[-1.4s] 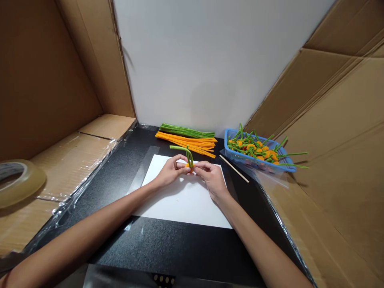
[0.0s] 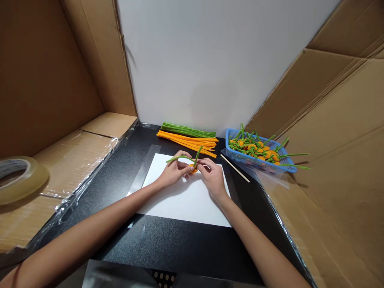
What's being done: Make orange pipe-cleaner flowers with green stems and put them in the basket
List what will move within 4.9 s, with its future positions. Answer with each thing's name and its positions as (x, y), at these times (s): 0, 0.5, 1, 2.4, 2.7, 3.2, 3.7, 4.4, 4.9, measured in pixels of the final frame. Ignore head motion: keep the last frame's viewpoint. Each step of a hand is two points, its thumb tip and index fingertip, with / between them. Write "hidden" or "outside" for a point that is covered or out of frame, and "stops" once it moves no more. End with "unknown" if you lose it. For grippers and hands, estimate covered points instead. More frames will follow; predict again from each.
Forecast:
left hand: (197, 168)/(190, 159) (194, 164)/(189, 159) (196, 167)/(189, 162) (196, 171)/(189, 166) (195, 168)/(188, 158) (196, 167)/(190, 158) (193, 173)/(194, 164) (190, 170)/(191, 170) (190, 171)/(189, 170)
right hand: (197, 163)/(193, 163) (194, 167)/(191, 164) (193, 165)/(195, 162) (195, 166)/(193, 168) (196, 166)/(193, 167) (198, 164)/(195, 166) (194, 168)/(192, 169) (193, 171)/(189, 172) (193, 169)/(189, 171)

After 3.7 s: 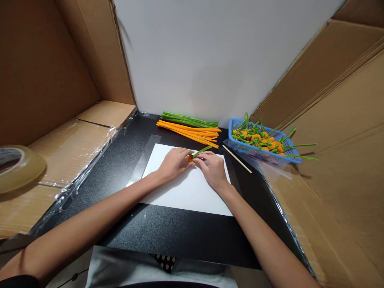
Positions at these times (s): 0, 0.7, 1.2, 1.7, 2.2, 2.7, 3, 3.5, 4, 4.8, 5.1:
orange pipe-cleaner flower with green stem: (192, 157) (192, 159) (193, 161) (194, 157) (195, 156) (198, 155) (197, 155) (199, 160) (200, 159) (197, 159) (194, 156)
left hand: (194, 163)/(195, 154) (191, 161)/(192, 160) (191, 161)/(190, 160) (196, 157)/(192, 156) (198, 160)/(197, 155) (198, 155)/(194, 155) (196, 155)/(194, 155) (196, 160)/(198, 162) (198, 160)/(197, 159) (194, 163)/(199, 163) (192, 159)/(193, 158)
right hand: (195, 158)/(193, 159) (194, 161)/(190, 163) (194, 160)/(190, 161) (200, 157)/(195, 158) (201, 159)/(195, 158) (202, 157)/(195, 156) (202, 156)/(197, 156) (195, 158)/(201, 166) (197, 157)/(200, 164) (196, 157)/(194, 153) (194, 159)/(192, 152)

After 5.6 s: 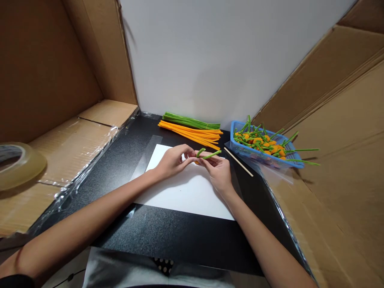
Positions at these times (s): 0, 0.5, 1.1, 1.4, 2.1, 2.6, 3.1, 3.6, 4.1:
left hand: (196, 159)/(193, 157) (194, 159)/(195, 157) (198, 158)/(196, 164) (199, 165)/(196, 167) (196, 155)/(194, 159) (196, 156)/(196, 159) (202, 159)/(195, 154) stops
right hand: (197, 158)/(197, 154) (198, 158)/(200, 156) (204, 163)/(196, 159) (203, 164)/(195, 160) (198, 157)/(196, 157) (201, 156)/(208, 147) (202, 156)/(211, 147) (201, 158)/(194, 148) (200, 157)/(199, 154)

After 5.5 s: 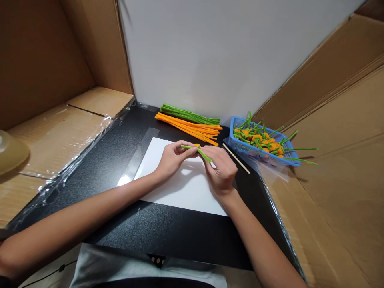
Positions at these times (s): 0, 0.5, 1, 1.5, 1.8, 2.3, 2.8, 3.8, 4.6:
orange pipe-cleaner flower with green stem: (198, 149) (199, 152) (199, 154) (198, 157) (199, 154) (197, 152) (196, 152) (196, 160) (197, 152)
left hand: (199, 150)/(194, 148) (201, 155)/(198, 151) (198, 156)/(199, 158) (194, 157)/(198, 162) (196, 156)/(199, 153) (195, 152)/(194, 154) (195, 152)/(192, 151) (196, 159)/(194, 159) (194, 153)/(192, 151)

